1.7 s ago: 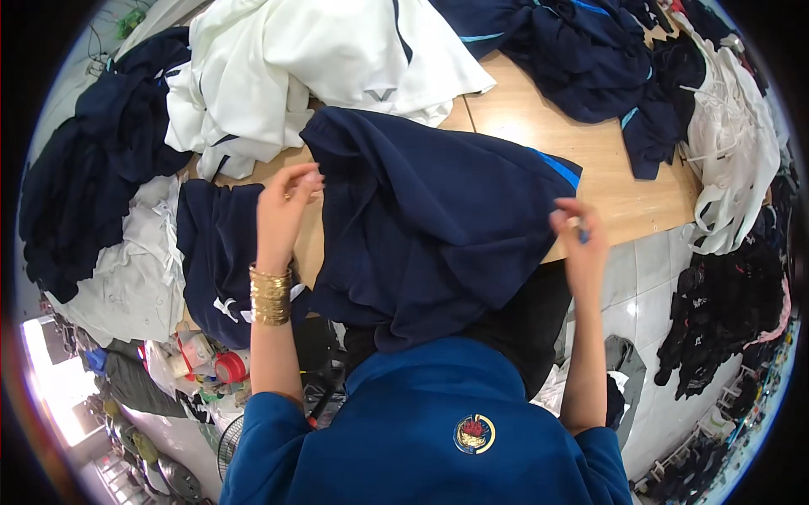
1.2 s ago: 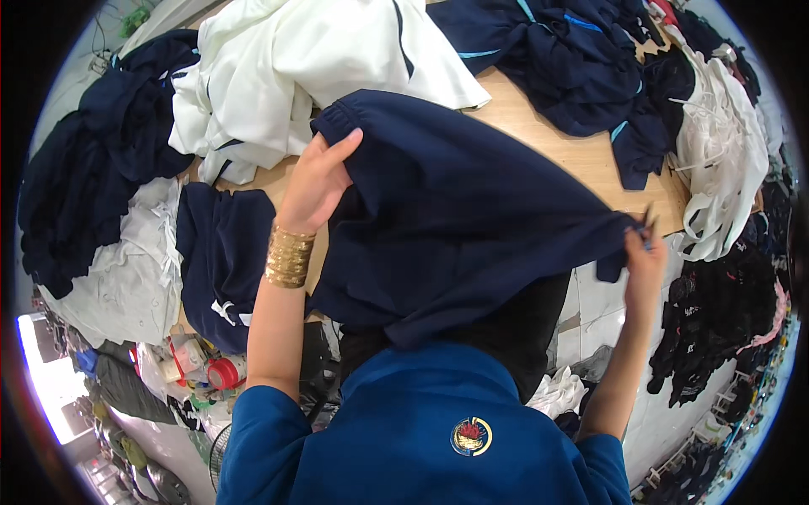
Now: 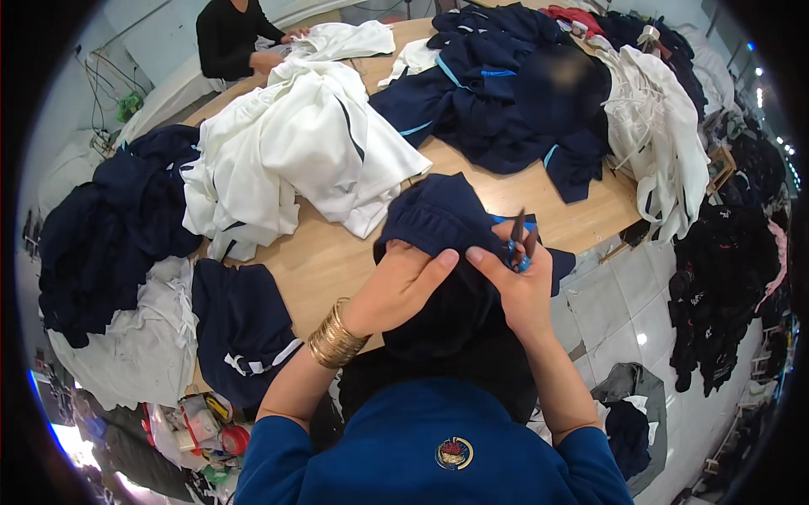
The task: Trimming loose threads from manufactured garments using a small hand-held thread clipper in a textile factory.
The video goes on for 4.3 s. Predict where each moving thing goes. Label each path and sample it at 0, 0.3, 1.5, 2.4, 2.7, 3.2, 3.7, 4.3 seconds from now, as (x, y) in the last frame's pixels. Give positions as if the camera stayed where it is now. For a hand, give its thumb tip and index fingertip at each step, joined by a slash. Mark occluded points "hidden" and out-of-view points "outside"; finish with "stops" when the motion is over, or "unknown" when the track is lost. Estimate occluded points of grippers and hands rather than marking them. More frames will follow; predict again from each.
navy shorts with blue stripes: (445, 246) (462, 261) (491, 272) (500, 286) stops
blue-handled thread clipper: (521, 250) (521, 278) (514, 294) (553, 295) (557, 304) (552, 314) (529, 297) (530, 295)
left hand: (450, 249)/(460, 233) (443, 244)/(458, 237) (497, 277)/(498, 270) (502, 288)/(505, 280) (504, 292)/(508, 282) (503, 294)/(507, 284) (496, 280)/(500, 269) (501, 284)/(506, 269)
right hand: (469, 249)/(489, 239) (473, 285)/(491, 275) (521, 283)/(522, 273) (521, 291)/(527, 291) (520, 298)/(534, 289) (513, 305)/(534, 289) stops

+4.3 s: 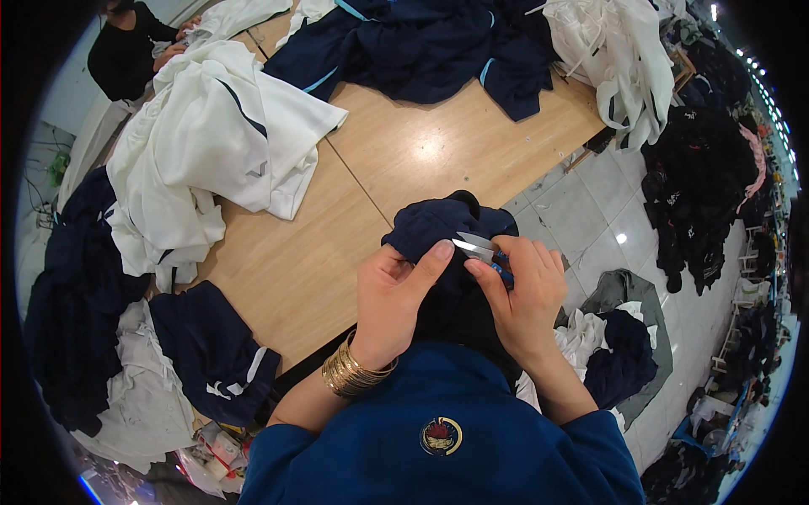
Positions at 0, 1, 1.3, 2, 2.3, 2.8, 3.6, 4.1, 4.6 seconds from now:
navy shorts with blue stripes: (445, 246) (339, 239) (313, 121) (320, 218) (323, 219) (401, 218) (359, 234) (361, 247) (367, 246)
blue-handled thread clipper: (485, 252) (451, 250) (646, 31) (465, 173) (437, 156) (532, 161) (541, 167) (575, 168) (476, 200)
left hand: (443, 251)/(448, 228) (231, 163)/(258, 160) unknown
right hand: (464, 266)/(494, 246) (435, 263)/(433, 243) (587, 13)/(587, 6) (458, 173)/(464, 165) (433, 159)/(446, 157) (518, 159)/(523, 146) (518, 180)/(529, 178) (546, 167)/(551, 163) (458, 192)/(459, 188)

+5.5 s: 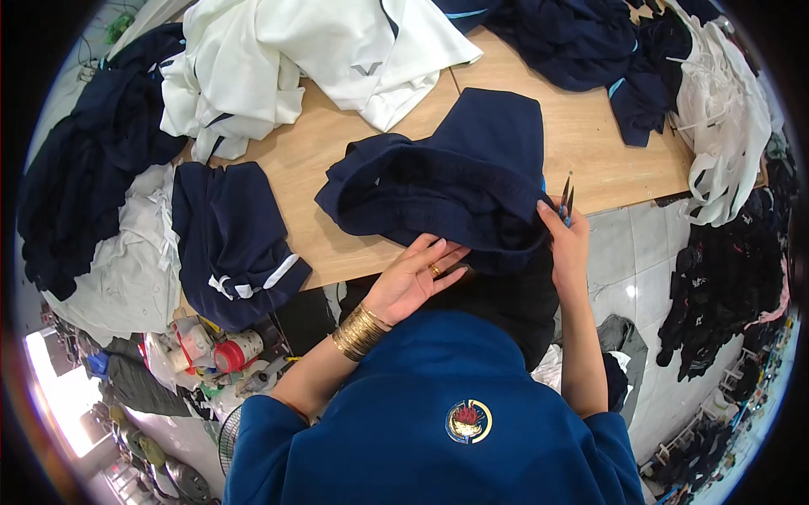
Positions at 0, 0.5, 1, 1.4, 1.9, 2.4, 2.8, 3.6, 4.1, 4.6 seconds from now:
navy shorts with blue stripes: (449, 187) (445, 187) (444, 187) (449, 198) (474, 175) (391, 200) (368, 43) (306, 217) (316, 212) (349, 81)
blue-handled thread clipper: (565, 207) (565, 206) (556, 208) (581, 157) (581, 139) stops
left hand: (438, 243)/(448, 236) (393, 226)/(401, 228) (403, 244)/(420, 240) (364, 232)/(364, 223) (437, 191)/(415, 198) (250, 104)/(281, 84) (426, 170)/(402, 126) (254, 170)/(258, 141) (187, 209)/(195, 159) (134, 159)/(135, 115)
right hand: (541, 203)/(537, 204) (542, 206)/(539, 205) (541, 203)/(537, 201) (579, 167)/(589, 148) (439, 238)/(433, 214) (428, 137)/(413, 123) (568, 14)/outside (421, 149)/(396, 142) (399, 170)/(380, 134) (708, 50)/(705, 38)

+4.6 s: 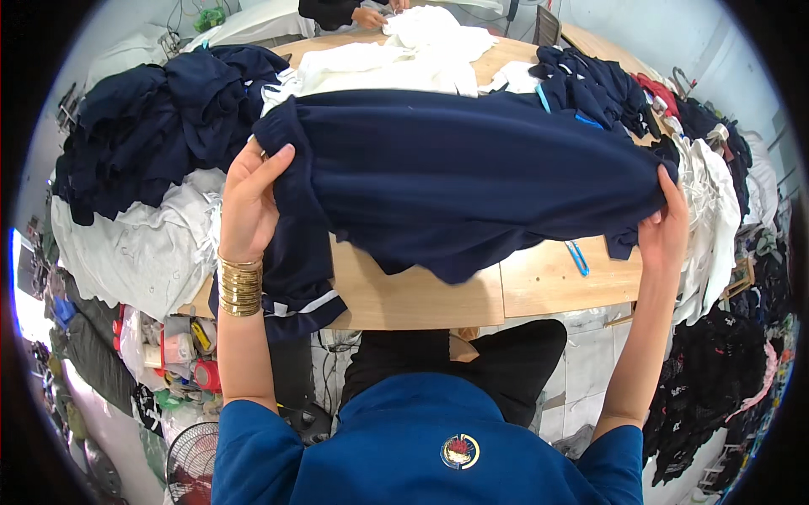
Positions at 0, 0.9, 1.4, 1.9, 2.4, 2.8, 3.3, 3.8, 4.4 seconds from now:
navy shorts with blue stripes: (461, 177) (448, 244) (448, 253) (436, 252) stops
blue-handled thread clipper: (576, 254) (576, 254) (576, 254) (576, 254) (584, 248) (505, 266) (482, 268) (495, 278) (482, 279)
left hand: (279, 148)/(288, 117) (400, 288)/(411, 270) (392, 191)/(396, 194) (415, 277)/(426, 267) (418, 267)/(420, 263) (420, 286)/(431, 277) (416, 268)/(415, 265) (394, 343)/(381, 352) (403, 277)/(408, 266)
right hand: (663, 170)/(662, 162) (490, 307)/(500, 290) (512, 267)/(514, 249) (548, 272)/(554, 257) (589, 254)/(592, 250) (499, 271)/(499, 267) (474, 273)/(476, 275) (482, 283)/(492, 281) (474, 278)/(474, 282)

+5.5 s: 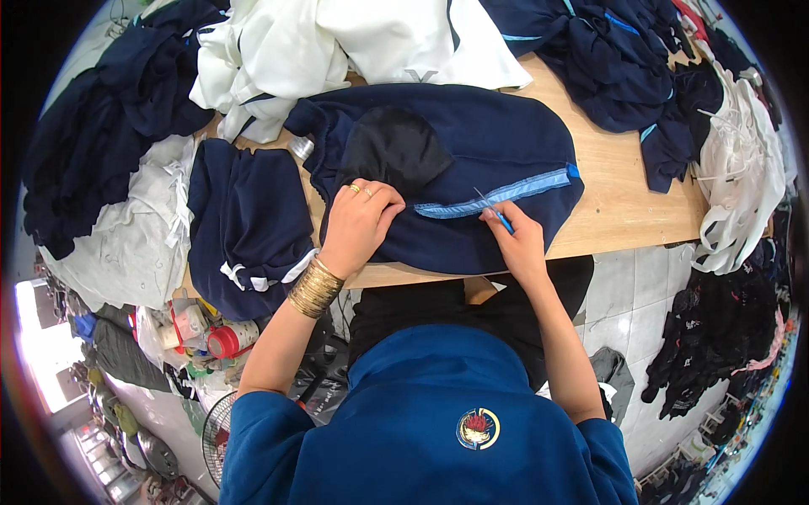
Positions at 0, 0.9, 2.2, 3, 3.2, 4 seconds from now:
navy shorts with blue stripes: (439, 173) (439, 173) (474, 138) (464, 170) (478, 178) (486, 161)
blue-handled thread clipper: (497, 213) (481, 214) (693, 46) (583, 279) (656, 226) (604, 187)
left hand: (397, 208)/(396, 203) (393, 197)/(390, 198) outside (352, 202)/(346, 200) (382, 206)/(365, 191) (381, 182)/(388, 161)
right hand: (485, 213)/(488, 213) (476, 219)/(483, 215) (673, 45)/(667, 43) (566, 271)/(572, 270) (628, 219)/(629, 221) (580, 174)/(584, 168)

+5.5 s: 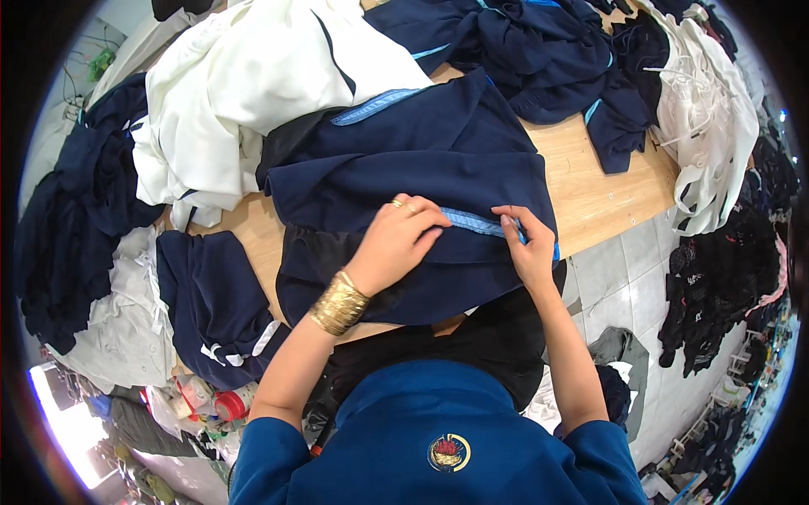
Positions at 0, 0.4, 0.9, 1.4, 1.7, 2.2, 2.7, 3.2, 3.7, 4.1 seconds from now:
navy shorts with blue stripes: (411, 202) (411, 202) (411, 202) (411, 202) (411, 202) (411, 202) (426, 204) (437, 202) (399, 199) (428, 190)
blue-handled thread clipper: (518, 230) (514, 228) (513, 225) (512, 224) (515, 225) (614, 247) (581, 254) (648, 215) (543, 209) (571, 254)
left hand: (436, 230)/(443, 222) (462, 225)/(463, 216) (447, 195)/(443, 194) outside outside (364, 324)/(378, 289) (344, 275)/(344, 261) (253, 179)/(259, 167) (483, 267)/(479, 231) (468, 253)/(480, 232)
right hand: (504, 221)/(503, 210) (504, 221)/(502, 210) (503, 220)/(502, 209) (503, 215)/(500, 209) (504, 212)/(501, 207) (589, 240)/(585, 238) (559, 254)/(557, 253) (617, 215)/(615, 214) (507, 227)/(500, 217) (519, 261)/(523, 230)

